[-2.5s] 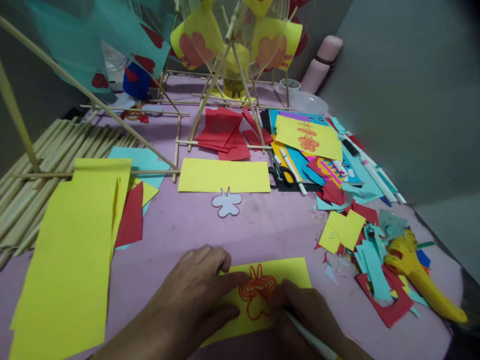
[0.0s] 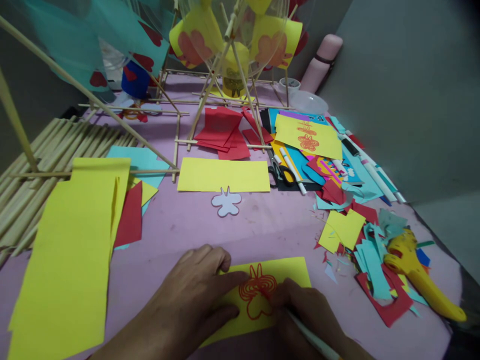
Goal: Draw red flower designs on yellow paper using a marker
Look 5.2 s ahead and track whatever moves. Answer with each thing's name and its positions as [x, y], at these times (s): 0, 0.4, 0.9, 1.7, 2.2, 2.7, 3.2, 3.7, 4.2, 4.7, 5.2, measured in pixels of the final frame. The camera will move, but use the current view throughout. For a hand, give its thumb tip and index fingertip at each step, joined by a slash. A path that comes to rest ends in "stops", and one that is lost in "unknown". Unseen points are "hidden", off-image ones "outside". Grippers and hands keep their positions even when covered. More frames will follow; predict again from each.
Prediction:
white marker with red tip: [305, 330] [301, 330] [302, 330] [319, 348] [311, 348] [309, 345] [316, 347] [311, 351] [307, 351] [307, 353] [307, 355]
right hand: [282, 312]/[277, 322] [280, 310]/[272, 318] [281, 311]/[275, 320] [277, 311]/[278, 320] [275, 311]/[271, 317] [275, 310]/[269, 314] [278, 311]/[274, 318] [277, 315]/[270, 323] [275, 316]/[267, 324] [272, 318]/[265, 324] [272, 320]/[268, 329]

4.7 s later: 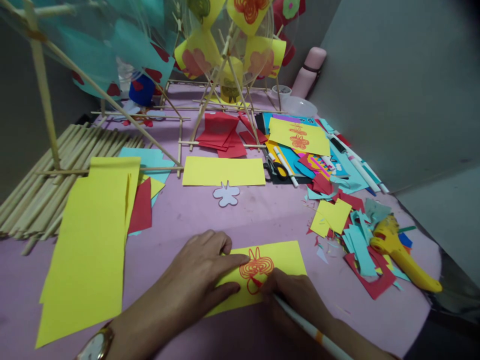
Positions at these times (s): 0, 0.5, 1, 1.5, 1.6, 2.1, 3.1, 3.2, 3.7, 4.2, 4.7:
white marker with red tip: [300, 321] [300, 323] [300, 325] [301, 326] [302, 326] [306, 328] [316, 325] [316, 325] [314, 323] [333, 282] [320, 310]
left hand: [238, 281]/[251, 263] [237, 284]/[251, 263] [238, 283]/[251, 262] [236, 283]/[251, 263] [236, 284]/[251, 263] [237, 283]/[251, 262] [236, 283]/[250, 262] [236, 283]/[251, 262] [236, 282]/[257, 276] [242, 279]/[253, 280] [244, 283]/[259, 273]
right hand: [270, 295]/[263, 300] [270, 297]/[266, 304] [268, 296]/[265, 307] [269, 298]/[264, 311] [269, 299]/[265, 312] [272, 306]/[267, 314] [279, 303]/[275, 312] [280, 304]/[277, 312] [278, 303]/[277, 307] [289, 273]/[296, 271] [284, 291]/[287, 299]

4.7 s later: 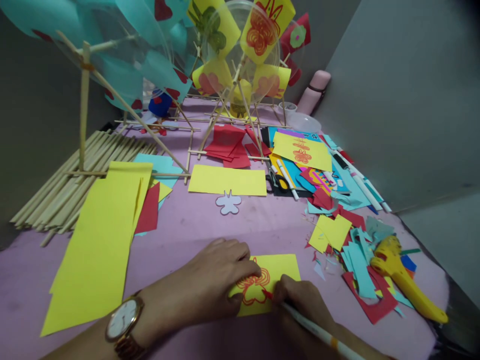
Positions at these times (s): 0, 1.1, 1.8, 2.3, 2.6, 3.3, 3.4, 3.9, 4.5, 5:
white marker with red tip: [315, 328] [300, 333] [306, 330] [311, 329] [314, 330] [317, 335] [318, 336] [318, 337] [317, 340] [311, 340]
right hand: [280, 305]/[282, 313] [268, 303]/[265, 308] [277, 302]/[271, 309] [281, 300]/[278, 310] [282, 304]/[280, 311] [283, 312]/[286, 320] [284, 312]/[286, 320] [287, 313]/[289, 322] [284, 313]/[286, 322] [283, 316]/[282, 323]

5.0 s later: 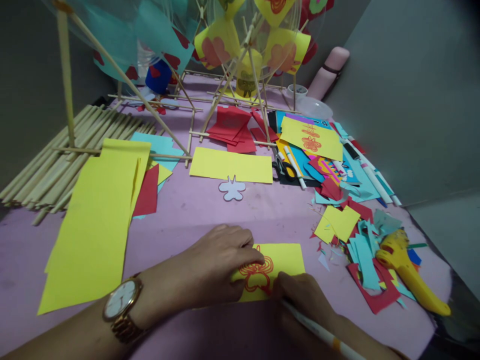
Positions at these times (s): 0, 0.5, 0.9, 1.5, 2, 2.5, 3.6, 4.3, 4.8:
white marker with red tip: [313, 327] [309, 326] [309, 325] [310, 319] [305, 319] [301, 321] [300, 323] [299, 326] [301, 327]
right hand: [284, 303]/[284, 310] [276, 298]/[279, 308] [279, 300]/[279, 308] [280, 290]/[276, 300] [275, 288]/[271, 297] [271, 289]/[268, 297] [272, 293]/[267, 303] [273, 294]/[268, 308] [270, 296]/[269, 309]

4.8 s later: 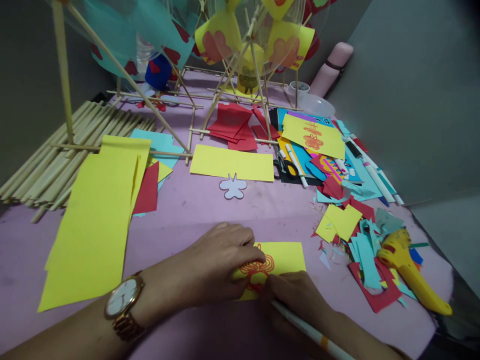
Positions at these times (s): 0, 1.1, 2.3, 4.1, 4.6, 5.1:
white marker with red tip: [301, 325] [309, 324] [313, 316] [305, 290] [306, 294] [307, 297]
right hand: [271, 295]/[269, 307] [281, 299]/[275, 305] [280, 288]/[278, 300] [285, 266]/[284, 272] [286, 267]/[282, 270] [287, 268]/[279, 267]

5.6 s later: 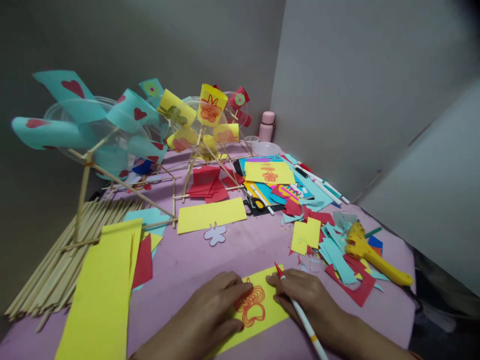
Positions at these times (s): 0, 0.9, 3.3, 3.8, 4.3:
white marker with red tip: [301, 315] [307, 307] hidden hidden [300, 303]
left hand: [239, 320]/[257, 294] [243, 327]/[261, 294] [248, 297]/[239, 300] [249, 290]/[236, 298] [249, 315]/[252, 301]
right hand: [276, 293]/[268, 293] [276, 308]/[278, 310] unknown

